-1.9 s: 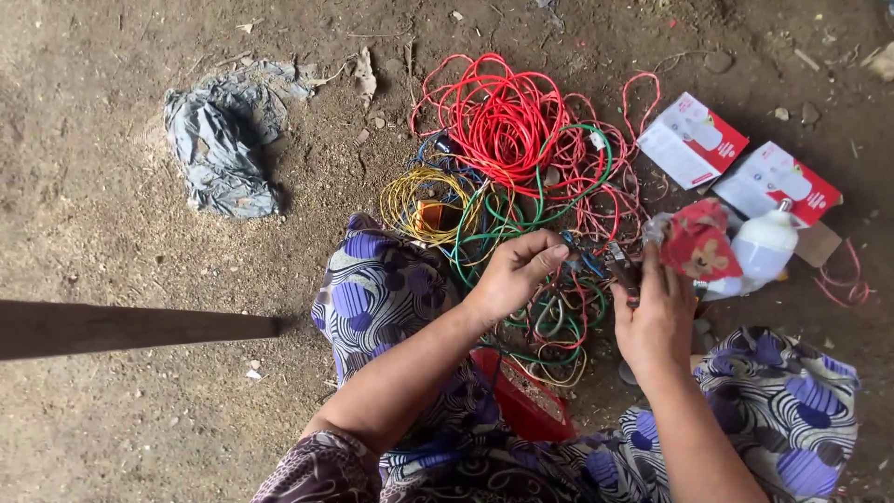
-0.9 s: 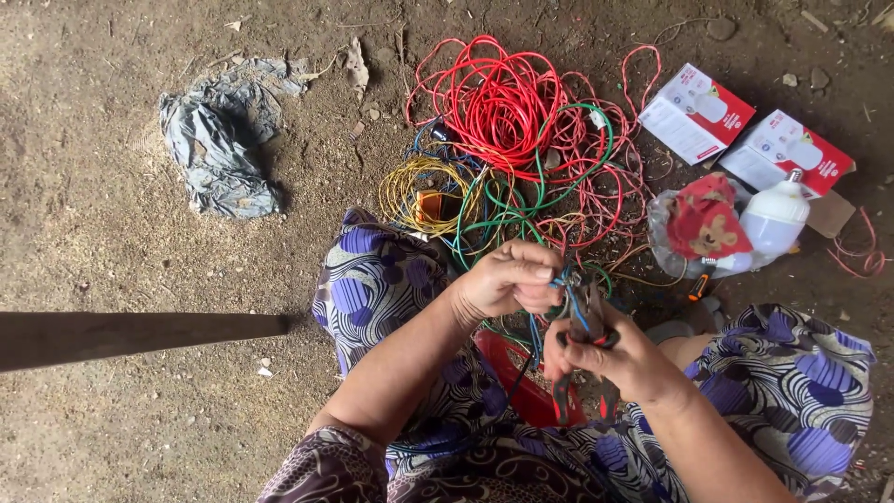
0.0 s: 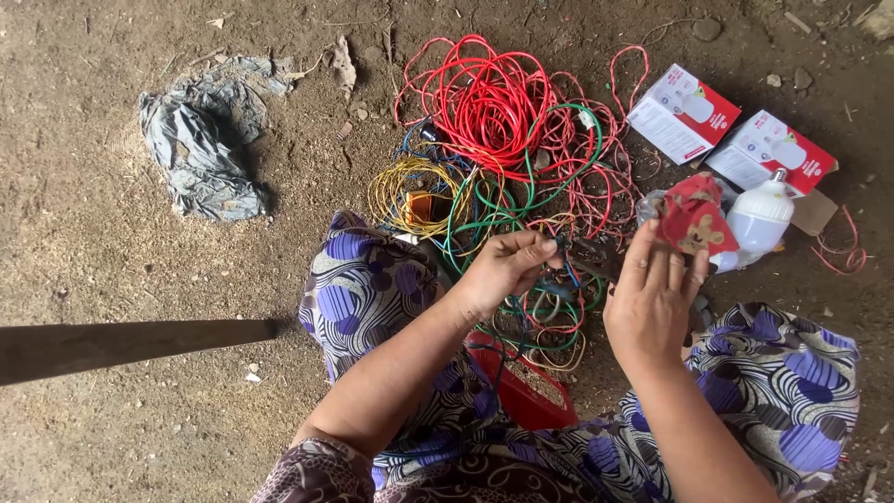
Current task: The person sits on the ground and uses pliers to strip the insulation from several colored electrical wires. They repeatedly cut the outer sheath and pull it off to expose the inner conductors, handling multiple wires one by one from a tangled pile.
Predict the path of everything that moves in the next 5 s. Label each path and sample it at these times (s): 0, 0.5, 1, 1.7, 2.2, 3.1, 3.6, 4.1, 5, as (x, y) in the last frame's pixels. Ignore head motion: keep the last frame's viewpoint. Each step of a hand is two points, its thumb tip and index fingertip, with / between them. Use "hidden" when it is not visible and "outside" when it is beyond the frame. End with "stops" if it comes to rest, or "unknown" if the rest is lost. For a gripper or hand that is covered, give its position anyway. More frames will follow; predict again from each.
red and black pliers: (609, 284) (601, 280) (593, 279) (589, 280) (588, 280) (587, 281) (580, 278) (578, 276) (577, 291)
blue wire bundle with taped white lead: (566, 254) (559, 258) (560, 262) (561, 259) (552, 257) (533, 217) (545, 252) (551, 249) (548, 261)
left hand: (551, 244)/(554, 267) (551, 242)/(552, 267) (556, 242)/(552, 268) (553, 246)/(552, 266) (547, 239)/(542, 262) (521, 216)/(532, 231) (543, 220)/(544, 252) (551, 224)/(551, 247) (546, 235)/(551, 240)
right hand: (638, 268)/(654, 213) (632, 265)/(632, 216) (590, 279)/(623, 218) (574, 291)/(611, 230) (585, 287)/(623, 227) (571, 298)/(596, 248) (575, 286)/(606, 235) (572, 288)/(598, 233) (563, 310)/(587, 238)

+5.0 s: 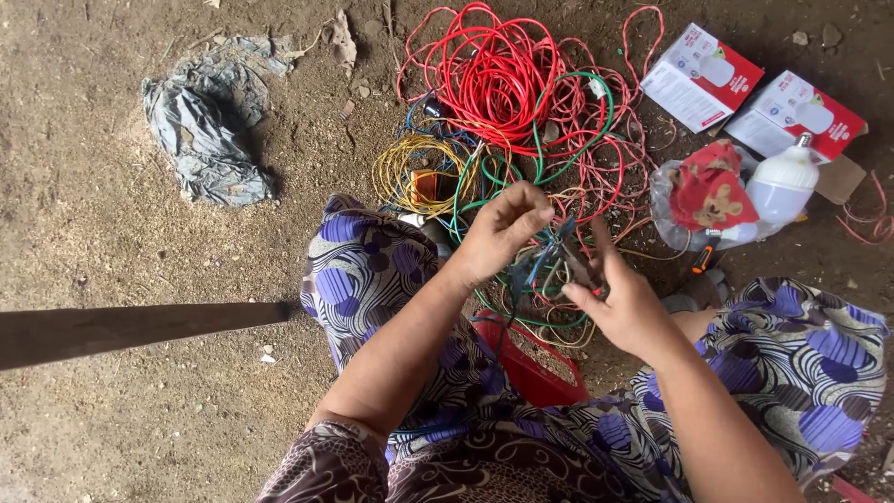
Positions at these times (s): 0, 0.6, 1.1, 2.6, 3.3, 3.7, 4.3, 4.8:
red and black pliers: (583, 271) (603, 276) (610, 269) (592, 293) (594, 265) (595, 267) (595, 260) (586, 269)
left hand: (547, 214)/(554, 219) (558, 252)/(573, 237) (561, 249)/(571, 233) (557, 228)/(564, 241) (564, 235)/(564, 247) (576, 245)/(566, 252) (577, 247)/(565, 256) (571, 231)/(560, 242)
right hand: (568, 291)/(592, 215) (599, 298)/(619, 219) (608, 290)/(630, 217) (570, 302)/(564, 261) (565, 270)/(566, 261) (555, 268)/(564, 266) (566, 250)/(569, 265) (554, 274)/(559, 259)

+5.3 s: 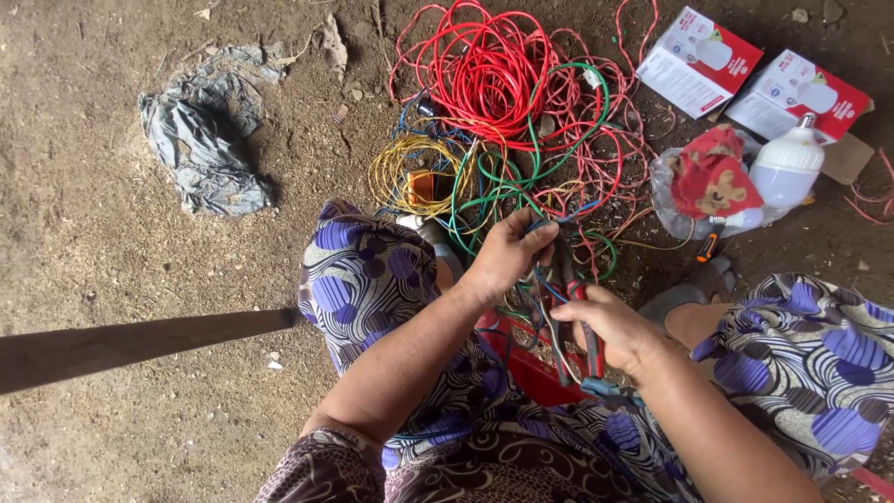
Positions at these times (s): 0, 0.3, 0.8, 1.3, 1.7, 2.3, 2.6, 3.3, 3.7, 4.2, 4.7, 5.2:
red and black pliers: (568, 293) (605, 239) (571, 257) (571, 256) (569, 259) (570, 252) (571, 260) (585, 241) (577, 256) (580, 254) (582, 247) (573, 250)
blue wire bundle with taped white lead: (542, 232) (526, 214) (527, 216) (532, 221) (534, 225) (534, 218) (527, 212) (506, 207) (513, 214) (534, 225) stops
left hand: (552, 223)/(545, 239) (530, 200)/(532, 215) (535, 206)/(533, 222) (551, 219)/(540, 233) (550, 219)/(539, 238) (540, 216)/(536, 231) (531, 206)/(531, 219) (512, 211)/(507, 214) (515, 211)/(520, 223) (533, 219)/(540, 222) (536, 215)/(539, 224) (538, 218)/(533, 228)
right hand: (549, 309)/(556, 303) (590, 265)/(577, 238) (556, 300)/(563, 250) (553, 297)/(555, 259) (552, 296)/(550, 281) (557, 296)/(555, 283) (558, 304)/(560, 275) (576, 296)/(566, 222) (564, 300)/(568, 243) (593, 272)/(607, 212) (572, 291)/(595, 219) (566, 288)/(579, 220)

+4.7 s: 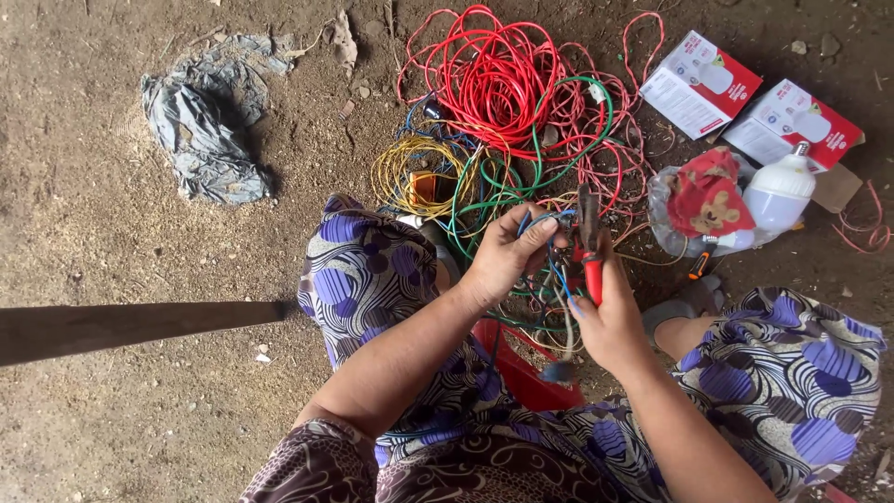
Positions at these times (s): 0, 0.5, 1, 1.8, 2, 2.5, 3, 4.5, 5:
red and black pliers: (590, 256) (580, 258) (578, 258) (585, 262) (583, 265) (578, 275) (588, 272) (604, 269) (673, 248)
blue wire bundle with taped white lead: (553, 224) (547, 225) (548, 225) (551, 222) (548, 219) (543, 220) (553, 216) (541, 236) (474, 180)
left hand: (548, 220)/(550, 229) (550, 223)/(544, 233) (559, 229)/(552, 235) (545, 222)/(548, 226) (543, 216)/(545, 227) (538, 211)/(543, 218) (551, 225)/(553, 219) (533, 243)/(533, 235) (468, 183)/(480, 188)
right hand: (576, 297)/(604, 229) (570, 294)/(589, 228) (575, 294)/(587, 230) (569, 292)/(594, 225) (569, 292)/(590, 226) (563, 306)/(565, 252) (578, 299)/(572, 268) (613, 288)/(605, 225) (672, 279)/(665, 256)

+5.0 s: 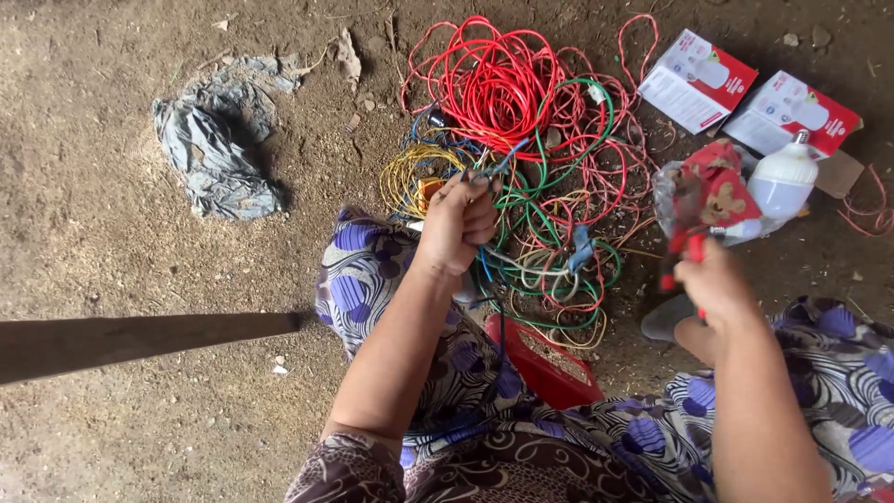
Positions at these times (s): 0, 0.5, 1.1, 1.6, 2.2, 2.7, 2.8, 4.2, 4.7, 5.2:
red and black pliers: (684, 240) (648, 259) (623, 266) (609, 276) (614, 268) (598, 273) (599, 276) (610, 272) (705, 233) (608, 266)
blue wire bundle with taped white lead: (486, 179) (484, 168) (467, 165) (507, 172) (565, 216) (561, 227) (563, 228) (565, 236) (534, 228) (543, 215)
left hand: (481, 182)/(493, 186) (479, 171)/(493, 172) (455, 160)/(473, 164) (496, 173)/(508, 185) (566, 219)/(560, 228) (569, 239)/(560, 231) (568, 237)/(561, 235) (568, 246)/(551, 247) (538, 230)/(528, 241) (531, 196)/(549, 226)
right hand: (685, 271)/(676, 249) (636, 293)/(640, 258) (623, 314)/(600, 248) (605, 319)/(604, 271) (610, 306)/(601, 268) (601, 305)/(598, 247) (601, 303)/(598, 249) (609, 292)/(600, 255) (668, 270)/(666, 248) (619, 296)/(621, 236)

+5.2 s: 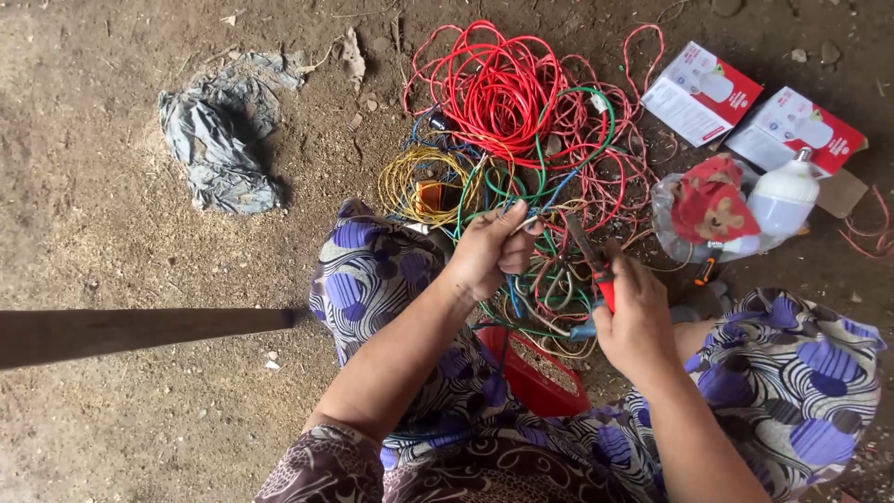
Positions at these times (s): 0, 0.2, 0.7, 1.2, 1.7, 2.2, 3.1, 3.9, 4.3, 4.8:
red and black pliers: (598, 270) (593, 271) (583, 276) (614, 268) (618, 266) (635, 248) (635, 252) (615, 395) (584, 404) (640, 301)
blue wire bundle with taped white lead: (531, 218) (531, 220) (534, 226) (538, 229) (538, 233) (544, 245) (546, 250) (542, 280) (551, 283) (542, 245)
left hand: (519, 199)/(537, 228) (519, 201)/(532, 232) (538, 220)/(534, 243) (531, 219)/(536, 238) (531, 220)/(542, 243) (538, 232)/(546, 251) (540, 236)/(549, 257) (557, 297)/(565, 295) (561, 290)/(572, 287) (541, 240)/(542, 245)
right hand: (608, 299)/(611, 240) (602, 299)/(606, 236) (589, 302)/(584, 266) (630, 293)/(621, 238) (643, 249)/(640, 214) (657, 243)/(640, 208) (667, 254)/(639, 214) (639, 446)/(585, 401) (593, 441)/(568, 415) (664, 314)/(672, 259)

